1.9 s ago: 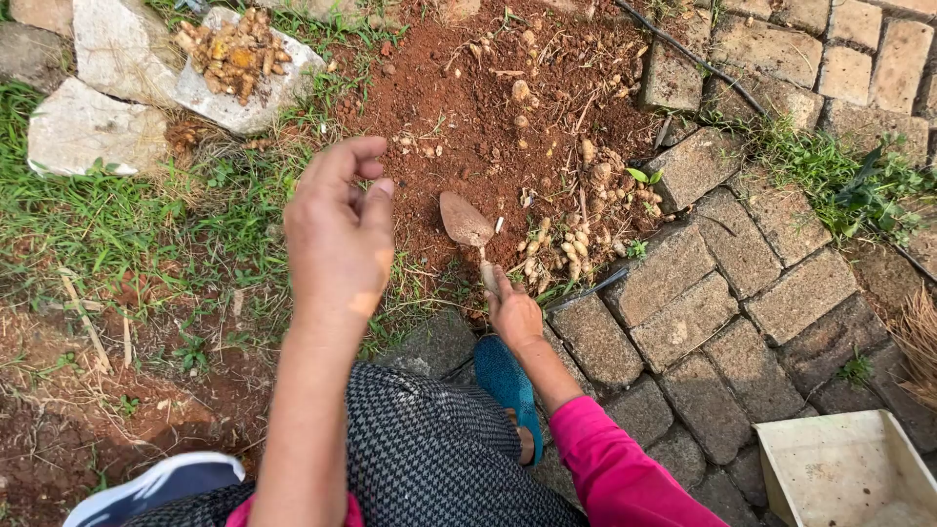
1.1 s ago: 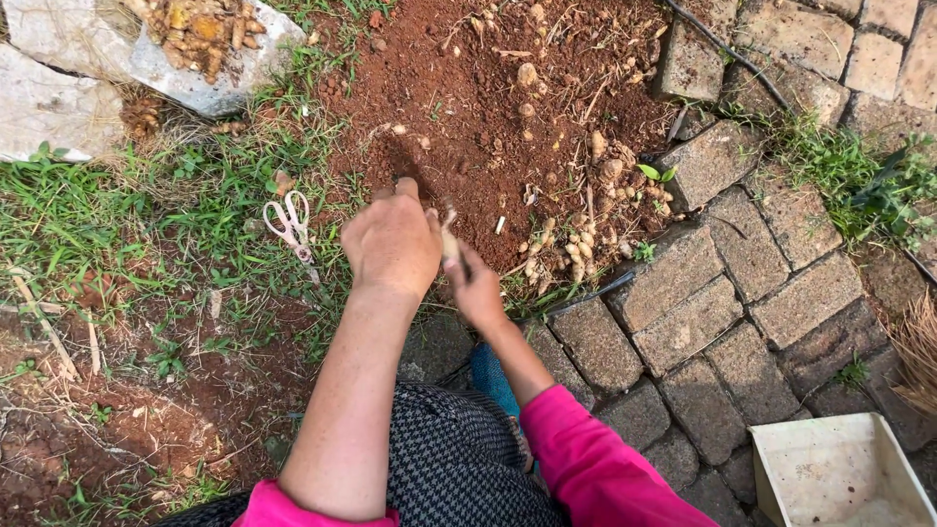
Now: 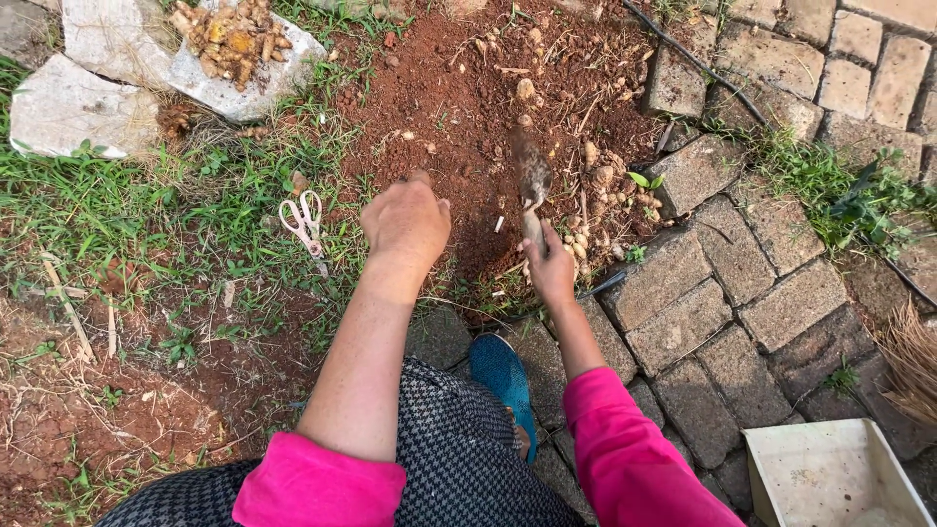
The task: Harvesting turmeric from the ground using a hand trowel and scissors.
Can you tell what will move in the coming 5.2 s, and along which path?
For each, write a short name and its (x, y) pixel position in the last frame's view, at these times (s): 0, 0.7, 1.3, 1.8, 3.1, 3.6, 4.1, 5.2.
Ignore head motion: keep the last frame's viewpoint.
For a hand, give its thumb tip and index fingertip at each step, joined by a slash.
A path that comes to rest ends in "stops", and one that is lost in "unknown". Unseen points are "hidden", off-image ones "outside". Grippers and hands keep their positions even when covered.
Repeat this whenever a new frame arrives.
hand trowel with wooden handle: (531, 195) (498, 173) (457, 195) (515, 170) (516, 139) (505, 152) (487, 177) (528, 171)
left hand: (447, 204)/(418, 188) (435, 205)/(404, 190) (438, 203)/(409, 193) (439, 202)/(406, 185) (424, 191)/(390, 178) (416, 187)/(386, 182) (416, 182)/(388, 176) (379, 183)/(392, 140)
right hand: (528, 240)/(544, 219) (500, 213)/(511, 191) (463, 240)/(470, 213) (511, 211)/(526, 192) (521, 181)/(532, 161) (507, 188)/(516, 170) (495, 207)/(500, 191) (524, 213)/(538, 194)

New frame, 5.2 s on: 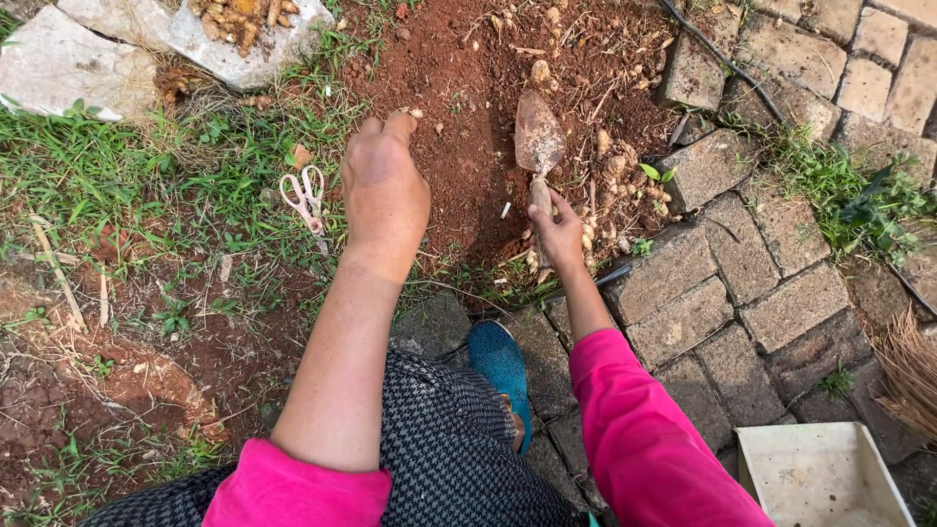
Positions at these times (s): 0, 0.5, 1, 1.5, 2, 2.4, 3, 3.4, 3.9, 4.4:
hand trowel with wooden handle: (539, 164) (493, 196) (535, 127) (526, 138) (524, 171) (514, 183) (474, 209) (466, 228) (531, 212) (558, 201)
left hand: (393, 172)/(409, 126) (399, 168)/(411, 128) (401, 173)/(414, 128) (400, 171)/(414, 125) (413, 169)/(424, 132) (411, 171)/(428, 129) (428, 160)/(423, 142) (430, 154)/(425, 136) (438, 161)/(423, 137) (448, 159)/(435, 142)
right hand: (533, 207)/(548, 187) (509, 232)/(519, 212) (532, 169)/(547, 146) (527, 177)/(542, 154) (521, 206)/(538, 188) (514, 220)/(531, 204) (465, 261)/(481, 243) (468, 278)/(486, 265) (521, 265)/(534, 259) (539, 244)/(545, 240)

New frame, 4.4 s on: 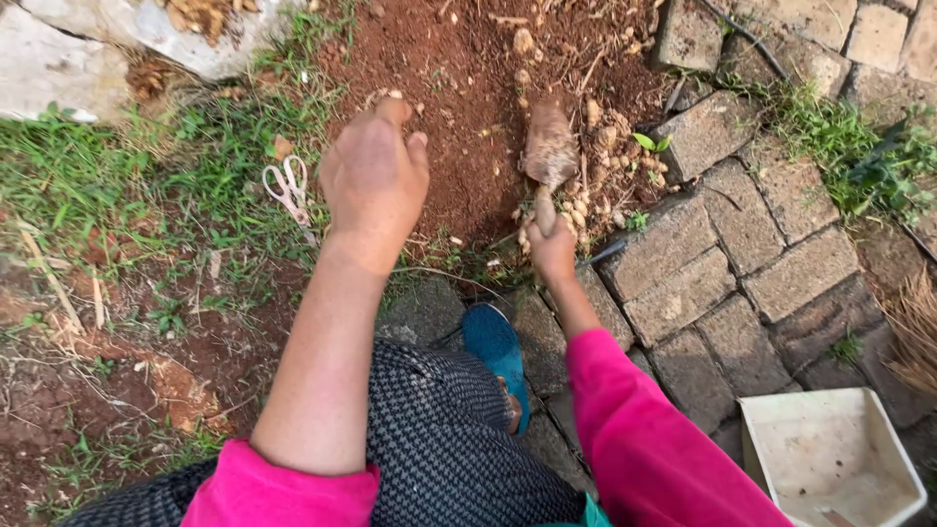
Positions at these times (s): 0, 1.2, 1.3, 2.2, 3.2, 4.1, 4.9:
hand trowel with wooden handle: (548, 177) (469, 213) (503, 168) (505, 190) (492, 173) (518, 215) (506, 198)
left hand: (413, 144)/(399, 127) (419, 138)/(399, 118) (420, 151)/(403, 137) (386, 130)/(369, 115) (402, 134)/(381, 118) (276, 186)/(284, 187) (322, 208)/(298, 201)
right hand: (530, 223)/(537, 218) (489, 251)/(500, 239) (496, 226)/(508, 217) (505, 238)/(524, 220) (485, 224)/(498, 214) (513, 271)/(531, 257) (501, 255)/(516, 248)

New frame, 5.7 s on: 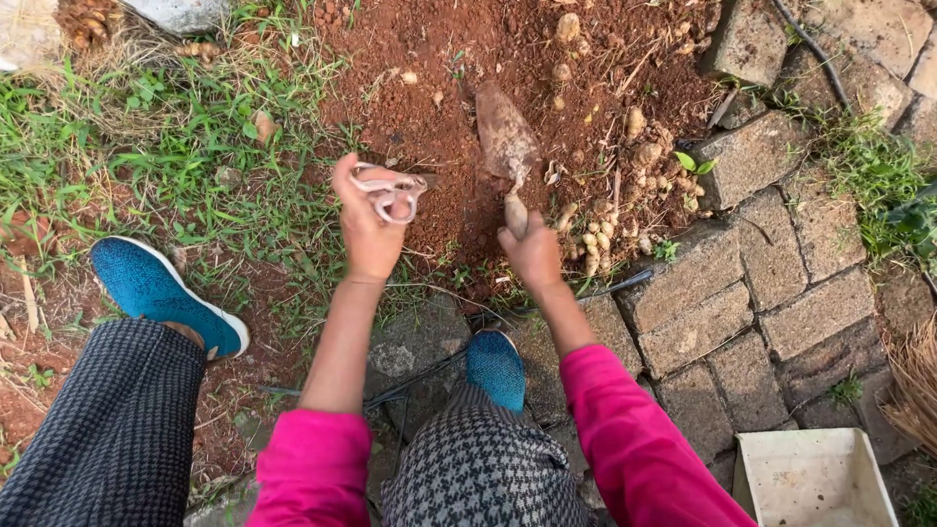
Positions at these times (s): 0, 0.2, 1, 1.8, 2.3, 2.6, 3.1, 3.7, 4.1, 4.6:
hand trowel with wooden handle: (514, 171) (506, 165) (474, 186) (540, 231) (547, 240) (539, 244) (468, 124) (439, 131) (481, 199) (629, 225)
pink-handled scissors: (392, 190) (377, 207) (390, 211) (432, 233) (458, 248) (469, 254) (384, 183) (399, 256) (386, 244) (477, 244)
left hand: (411, 193)/(361, 163) (398, 212)/(341, 181) (403, 208)/(347, 182) (422, 265)/(417, 222) (425, 236)/(442, 239) (457, 258)/(475, 251) (379, 189)/(390, 193) (393, 256)/(403, 261) (380, 257)/(391, 259) (449, 231)/(452, 233)
right hand: (513, 227)/(529, 216) (499, 235)/(516, 223) (485, 249)/(502, 231) (517, 295)/(537, 286) (522, 296)/(538, 287) (523, 293)/(538, 288) (467, 178)/(487, 171) (444, 179)/(468, 173) (477, 263)/(503, 257) (611, 281)/(637, 268)

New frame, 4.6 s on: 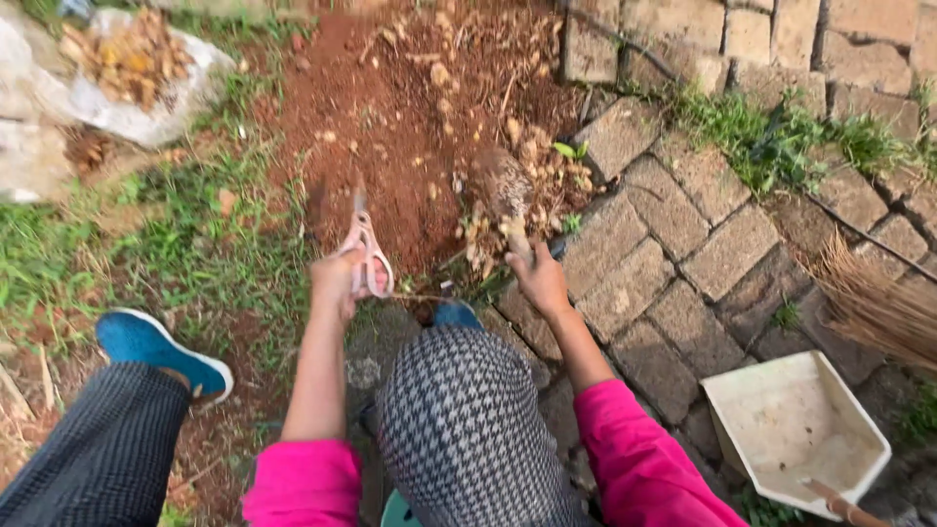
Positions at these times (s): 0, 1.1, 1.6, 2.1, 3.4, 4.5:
hand trowel with wooden handle: (509, 209) (538, 57) (542, 58) (571, 116) (485, 136) (601, 214)
pink-handled scissors: (363, 243) (421, 224) (423, 226) (419, 213) (416, 212) (463, 204)
left hand: (357, 250)/(365, 254) (421, 237)/(424, 242) (419, 233)/(421, 238) (417, 224)/(420, 229) (418, 228)/(419, 233) (465, 218)/(470, 226)
right hand: (511, 258)/(533, 243) (555, 108)/(552, 77) (559, 106)/(545, 74) (588, 159)/(574, 136) (485, 187)/(497, 163) (478, 221)/(481, 224)

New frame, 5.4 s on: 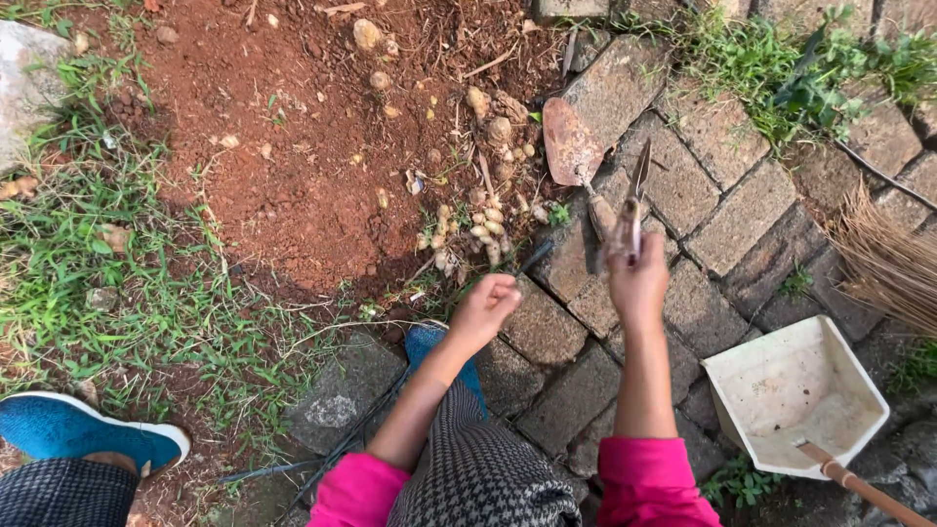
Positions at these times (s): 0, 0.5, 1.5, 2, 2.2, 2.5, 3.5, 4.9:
hand trowel with wooden handle: (586, 179) (570, 199) (349, 195) stops
pink-handled scissors: (634, 205) (592, 246) (422, 96) (407, 82) (394, 80) (408, 84) (355, 109) (445, 113)
left hand: (519, 296)/(515, 286) (520, 289)/(514, 279) (370, 268)/(346, 230) (372, 266)/(342, 229) (373, 270)/(343, 230) (371, 266)/(341, 230) (374, 265)/(347, 229) (378, 273)/(346, 237)
right hand: (619, 252)/(624, 242) (559, 285)/(569, 261) (432, 117)/(429, 103) (421, 89)/(416, 84) (404, 100)/(398, 93) (431, 100)/(423, 84) (382, 123)/(366, 110) (461, 139)/(453, 127)

